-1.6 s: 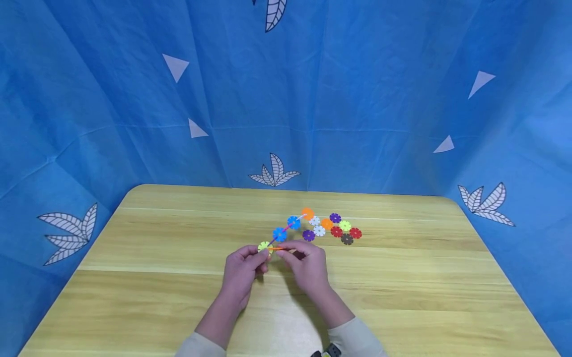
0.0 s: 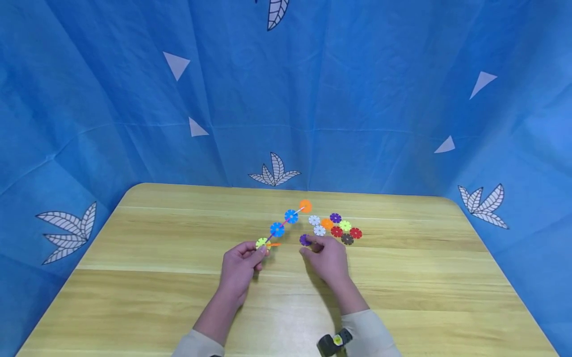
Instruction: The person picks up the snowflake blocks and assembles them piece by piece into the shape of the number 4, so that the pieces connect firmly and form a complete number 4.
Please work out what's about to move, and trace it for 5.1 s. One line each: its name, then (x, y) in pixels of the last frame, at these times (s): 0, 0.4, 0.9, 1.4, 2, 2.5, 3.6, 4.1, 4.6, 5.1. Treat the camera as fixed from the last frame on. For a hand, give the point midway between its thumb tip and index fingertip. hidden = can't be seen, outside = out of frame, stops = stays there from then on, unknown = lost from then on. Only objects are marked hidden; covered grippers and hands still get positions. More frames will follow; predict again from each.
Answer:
purple snowflake block: (306, 240) (306, 240) (305, 241) (303, 244) (295, 248) (292, 247) (289, 245) stops
right hand: (305, 242) (307, 238) (307, 241) (306, 246) (300, 249) (296, 247) (294, 245) stops

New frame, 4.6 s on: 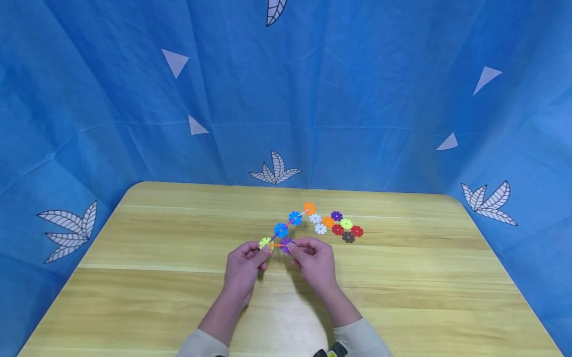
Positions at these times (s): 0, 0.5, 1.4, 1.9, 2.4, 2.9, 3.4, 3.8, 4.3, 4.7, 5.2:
orange snowflake block: (276, 246) (276, 244) (271, 244) (267, 241) stops
purple snowflake block: (287, 245) (286, 244) (282, 244) (279, 241) stops
right hand: (291, 245) (291, 243) (287, 243) (300, 244) (323, 240) (341, 239) (345, 240) (344, 242) (348, 238) (348, 239) (348, 246)

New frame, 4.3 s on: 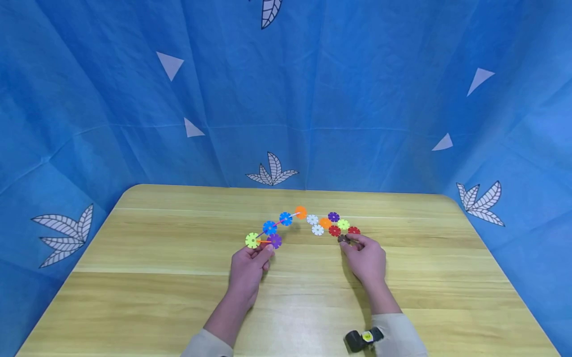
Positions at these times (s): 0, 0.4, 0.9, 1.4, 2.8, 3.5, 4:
dark brown snowflake block: (343, 239) (342, 240) (341, 243) (336, 245) (296, 246) (291, 246) (290, 248)
right hand: (344, 238) (345, 239) (345, 246) (340, 248) (301, 249) (294, 248) (293, 249)

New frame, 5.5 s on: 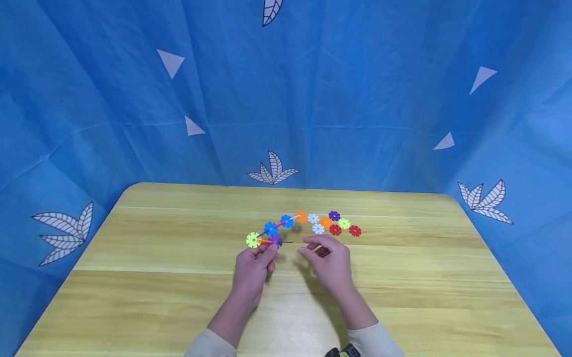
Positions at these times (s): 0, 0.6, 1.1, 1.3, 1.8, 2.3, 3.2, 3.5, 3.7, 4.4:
right hand: (303, 244) (328, 240) (343, 237) (347, 236) (353, 232) (355, 231) (356, 232) (358, 234) (358, 235) (352, 240)

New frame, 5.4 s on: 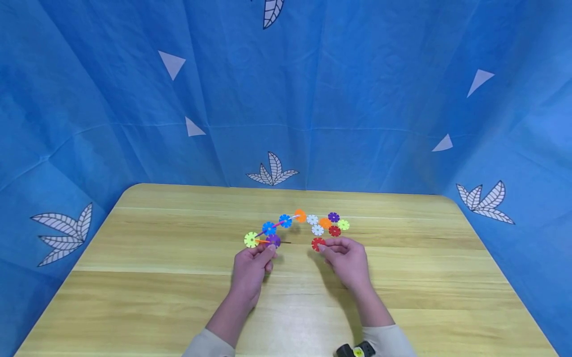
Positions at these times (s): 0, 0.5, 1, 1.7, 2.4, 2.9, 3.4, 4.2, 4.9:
red snowflake block: (318, 244) (307, 245) (301, 244) (297, 247) (296, 247) (295, 246) (291, 248) (288, 245) (285, 244)
left hand: (276, 248) (277, 248) (277, 248) (279, 249) (280, 249) (279, 248) (288, 253) (288, 248) (285, 247)
right hand: (323, 246) (313, 247) (306, 245) (302, 247) (301, 249) (300, 247) (296, 247) (298, 244) (329, 233)

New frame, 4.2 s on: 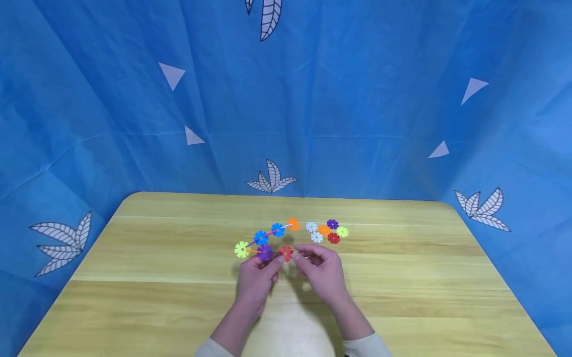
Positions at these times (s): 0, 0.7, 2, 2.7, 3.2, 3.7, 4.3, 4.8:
red snowflake block: (333, 238) (333, 238) (332, 240) (332, 241) (333, 244) (329, 245) (319, 248) (307, 252)
right hand: (296, 251) (328, 240) (332, 240) (333, 242) (335, 247) (332, 249) (323, 253) (311, 257)

